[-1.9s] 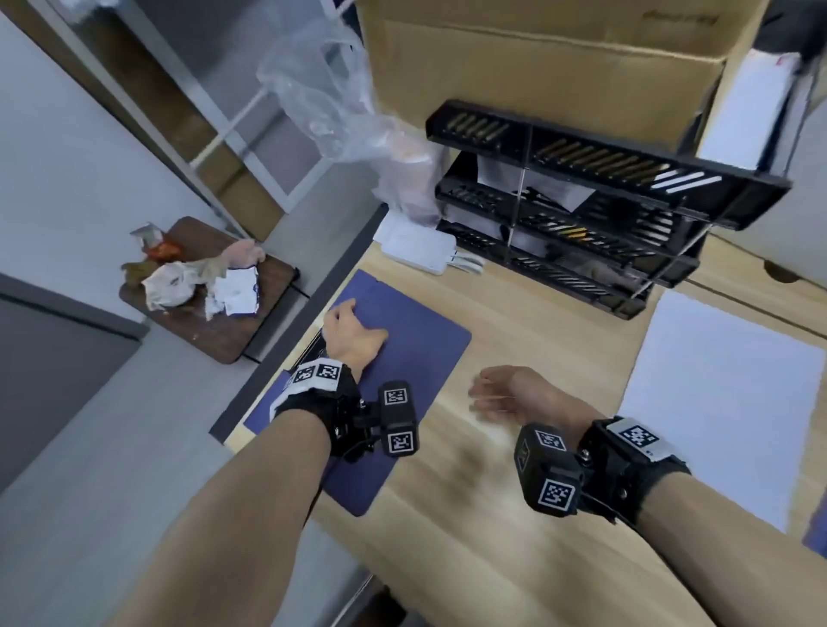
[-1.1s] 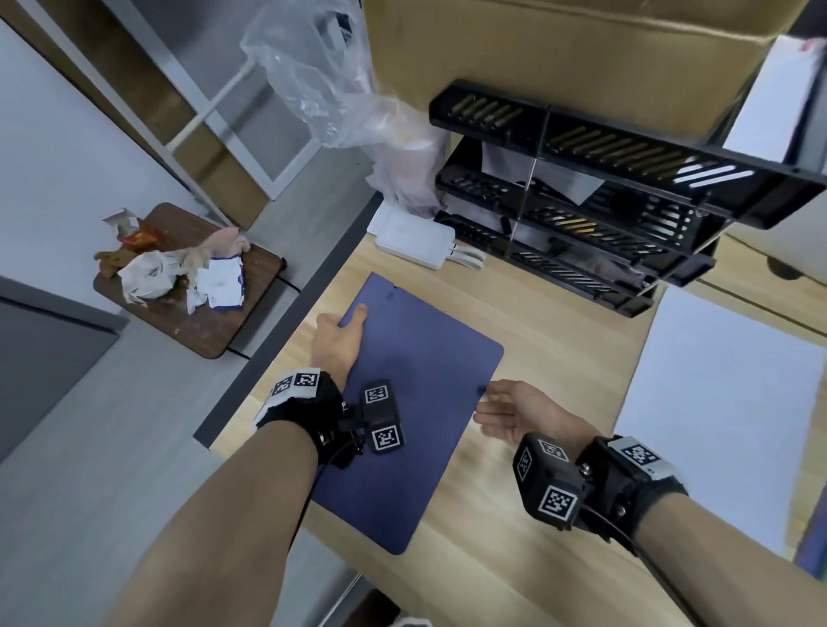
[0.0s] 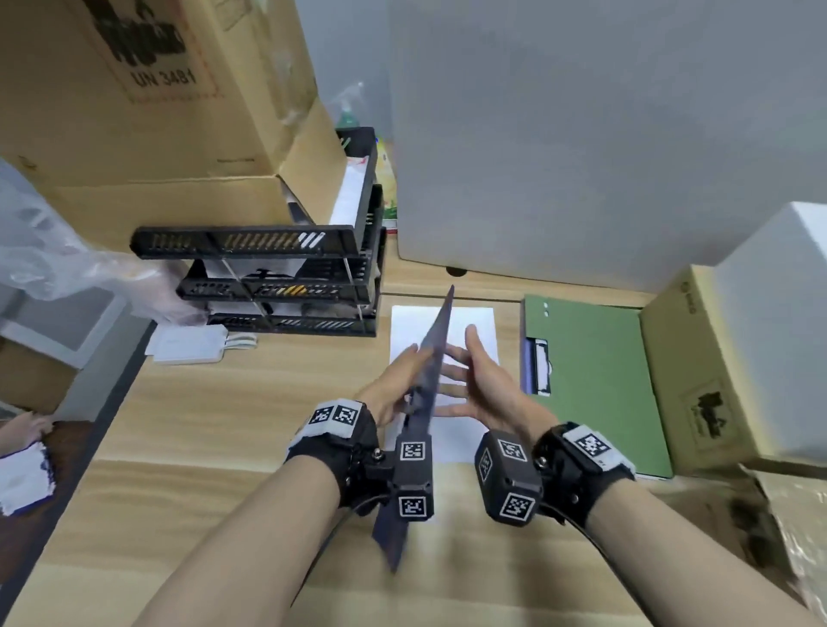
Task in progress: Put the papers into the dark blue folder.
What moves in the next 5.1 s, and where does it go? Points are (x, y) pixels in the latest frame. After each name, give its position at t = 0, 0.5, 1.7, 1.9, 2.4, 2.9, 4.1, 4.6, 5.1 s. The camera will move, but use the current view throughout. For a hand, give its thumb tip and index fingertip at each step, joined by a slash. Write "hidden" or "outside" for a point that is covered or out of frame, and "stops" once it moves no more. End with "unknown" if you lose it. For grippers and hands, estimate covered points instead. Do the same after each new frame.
dark blue folder: (420, 411) (431, 412) (429, 416) (424, 414) (429, 415) (462, 418) (376, 485) (380, 490) (380, 490)
stack of white papers: (446, 381) (446, 381) (446, 381) (446, 381) (446, 381) (446, 381) (446, 381) (446, 381) (438, 346)
left hand: (437, 346)/(437, 352) (456, 330)/(468, 340) (442, 337)/(436, 327) (435, 338)/(432, 326) (434, 335)/(433, 321) (421, 294)/(402, 289) (262, 383)/(232, 373) (366, 357)/(376, 349) (380, 348)/(389, 349)
right hand: (465, 330)/(428, 350) (439, 336)/(429, 332) (436, 348)/(436, 327) (430, 348)/(432, 324) (436, 351)/(436, 330) (481, 360)/(478, 336) (497, 434)/(496, 422) (495, 368)/(497, 363) (483, 357)/(478, 359)

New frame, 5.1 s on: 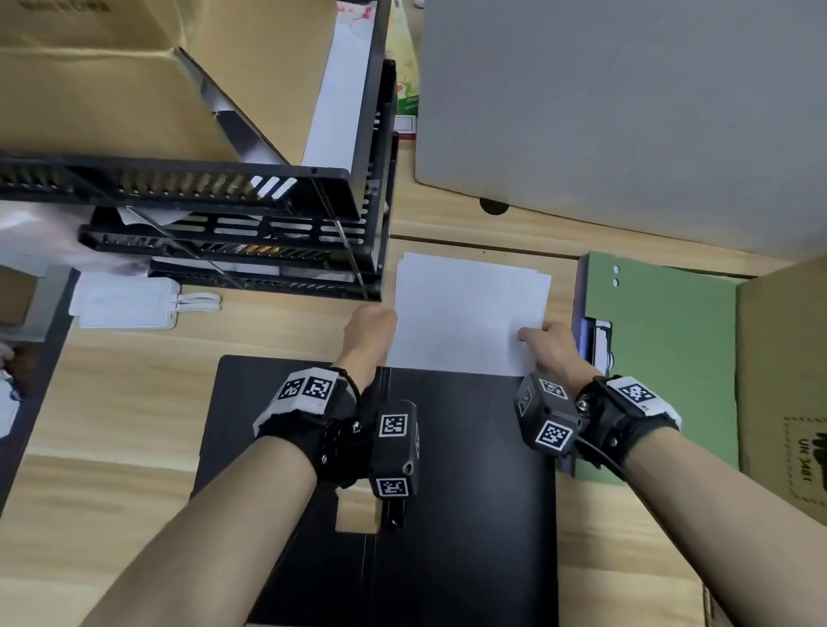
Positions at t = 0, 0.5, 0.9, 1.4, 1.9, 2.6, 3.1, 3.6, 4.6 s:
dark blue folder: (392, 498) (392, 498) (392, 498) (392, 498) (392, 498) (392, 498) (392, 498) (392, 498) (397, 432)
stack of white papers: (465, 321) (473, 317) (471, 318) (489, 325) (491, 338) (545, 366) (519, 342) (550, 434) (533, 464)
left hand: (388, 325)/(400, 325) (398, 325)/(406, 321) (397, 331)/(389, 325) (413, 328)/(414, 324) (427, 335)/(410, 309) (405, 306)/(413, 254) (400, 319)/(415, 293) (424, 342)/(451, 323) (393, 382)/(422, 340)
right hand: (523, 340)/(517, 341) (520, 329)/(527, 336) (515, 334)/(525, 331) (531, 342)/(536, 345) (537, 321)/(534, 327) (577, 327)/(572, 282) (553, 333)/(537, 313) (581, 358)/(562, 355) (579, 441)/(564, 442)

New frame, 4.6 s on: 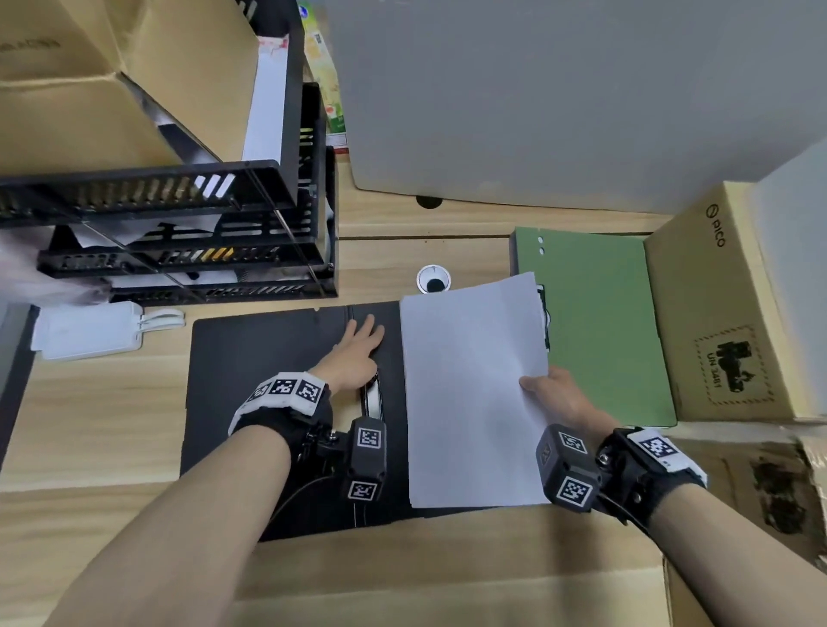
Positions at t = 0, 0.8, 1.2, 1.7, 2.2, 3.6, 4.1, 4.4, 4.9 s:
dark blue folder: (368, 414) (359, 405) (354, 406) (354, 406) (354, 406) (354, 406) (354, 406) (355, 403) (350, 417)
stack of white papers: (476, 394) (456, 401) (447, 404) (444, 407) (446, 407) (436, 400) (444, 400) stops
left hand: (357, 365)/(380, 326) (385, 389)/(358, 354) (378, 389)/(353, 354) (376, 386)/(357, 357) (377, 385)/(361, 355) (380, 385)/(352, 356) (277, 372)/(271, 362) (224, 403)/(192, 397) (210, 400)/(217, 391)
right hand: (528, 388)/(515, 391) (504, 392)/(496, 394) (497, 390)/(490, 388) (494, 394)/(480, 389) (497, 395)/(490, 390) (480, 394)/(478, 380) (444, 377)/(437, 384) (394, 390)/(387, 393) (388, 390)/(381, 397)

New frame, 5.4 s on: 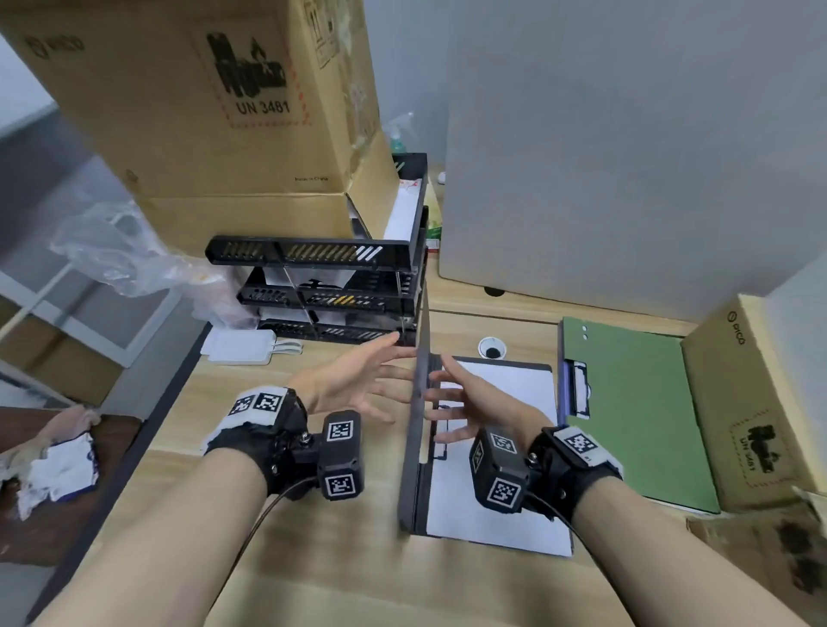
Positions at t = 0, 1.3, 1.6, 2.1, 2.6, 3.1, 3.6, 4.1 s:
dark blue folder: (426, 433) (489, 444) (485, 442) (484, 388) (498, 344) (544, 317) (602, 387) (631, 405)
left hand: (403, 336)/(422, 357) (440, 397)/(442, 400) (442, 399)/(445, 399) (436, 349)/(442, 338) (432, 348)/(444, 341) (481, 332)/(488, 319) (555, 368)/(565, 378) (598, 411)/(606, 394)
right hand: (438, 355)/(425, 382) (547, 445)/(542, 439) (536, 438)/(536, 433) (544, 403)/(547, 396) (553, 376)/(547, 351) (619, 346)/(609, 336) (645, 410)/(658, 398) (645, 439)/(633, 425)

